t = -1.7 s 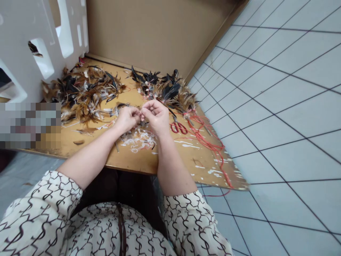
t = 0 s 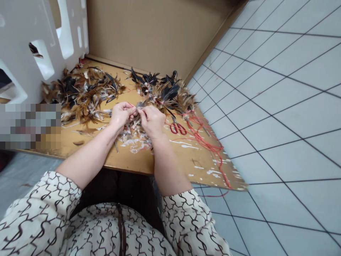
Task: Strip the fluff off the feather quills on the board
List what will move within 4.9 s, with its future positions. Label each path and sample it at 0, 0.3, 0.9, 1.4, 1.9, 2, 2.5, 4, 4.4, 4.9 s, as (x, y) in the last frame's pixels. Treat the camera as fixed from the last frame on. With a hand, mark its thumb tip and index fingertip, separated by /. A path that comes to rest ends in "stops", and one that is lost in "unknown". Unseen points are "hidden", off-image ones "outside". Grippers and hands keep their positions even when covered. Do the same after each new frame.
small brown-grey feather tuft: (138, 107) (138, 107) (139, 110) (136, 111) (136, 114) (135, 112) (135, 112) (134, 113) (136, 112) (136, 111)
left hand: (136, 108)/(134, 109) (135, 109)/(133, 109) (139, 115)/(137, 114) (136, 113)/(134, 114) (138, 111)/(136, 113) (135, 104)/(136, 109) (134, 114)/(133, 116) (133, 119)/(136, 114) (138, 117)/(136, 115) (138, 117)/(136, 115)
right hand: (137, 109)/(138, 116) (133, 111)/(137, 119) (139, 103)/(140, 113) (132, 111)/(136, 116) (131, 119)/(134, 118) (131, 118)/(135, 118) (130, 118)/(135, 118) (135, 116)/(135, 115) (137, 115)/(137, 113) (137, 112)/(138, 112)

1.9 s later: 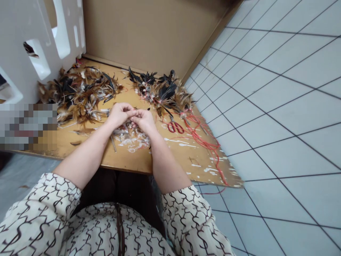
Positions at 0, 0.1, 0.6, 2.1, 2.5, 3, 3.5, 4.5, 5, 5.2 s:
small brown-grey feather tuft: (133, 113) (132, 111) (132, 111) (132, 113) (133, 112) (133, 110) (134, 110) (134, 108) (134, 106) (137, 107)
left hand: (135, 110)/(133, 113) (132, 104)/(133, 109) (131, 113)/(130, 115) (130, 118)/(133, 114) (135, 116)/(133, 114) (136, 116)/(134, 114) (131, 111)/(132, 110) (130, 106)/(129, 107) (134, 111)/(129, 106) (135, 114)/(132, 109)
right hand: (128, 118)/(131, 118) (128, 118)/(132, 117) (128, 118)/(132, 117) (132, 116)/(132, 114) (135, 114)/(134, 113) (134, 112)/(136, 111) (135, 110)/(139, 111) (132, 114)/(135, 114) (131, 109)/(133, 112) (131, 107)/(133, 114)

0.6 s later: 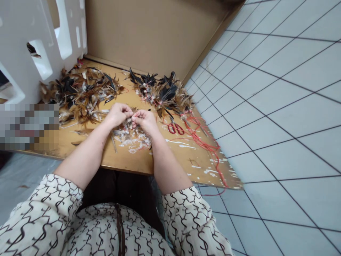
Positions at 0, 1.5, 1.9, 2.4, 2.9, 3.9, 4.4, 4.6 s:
left hand: (133, 114)/(132, 116) (131, 119)/(134, 115) (136, 117)/(134, 115) (137, 117)/(135, 115) (133, 112)/(133, 111) (131, 107)/(131, 108) (135, 112)/(131, 106) (137, 115)/(134, 109)
right hand: (129, 118)/(133, 118) (133, 116)/(133, 115) (136, 115)/(135, 113) (135, 113)/(137, 112) (136, 111)/(140, 111) (133, 114)/(137, 114) (132, 110)/(134, 113) (133, 108)/(134, 115)

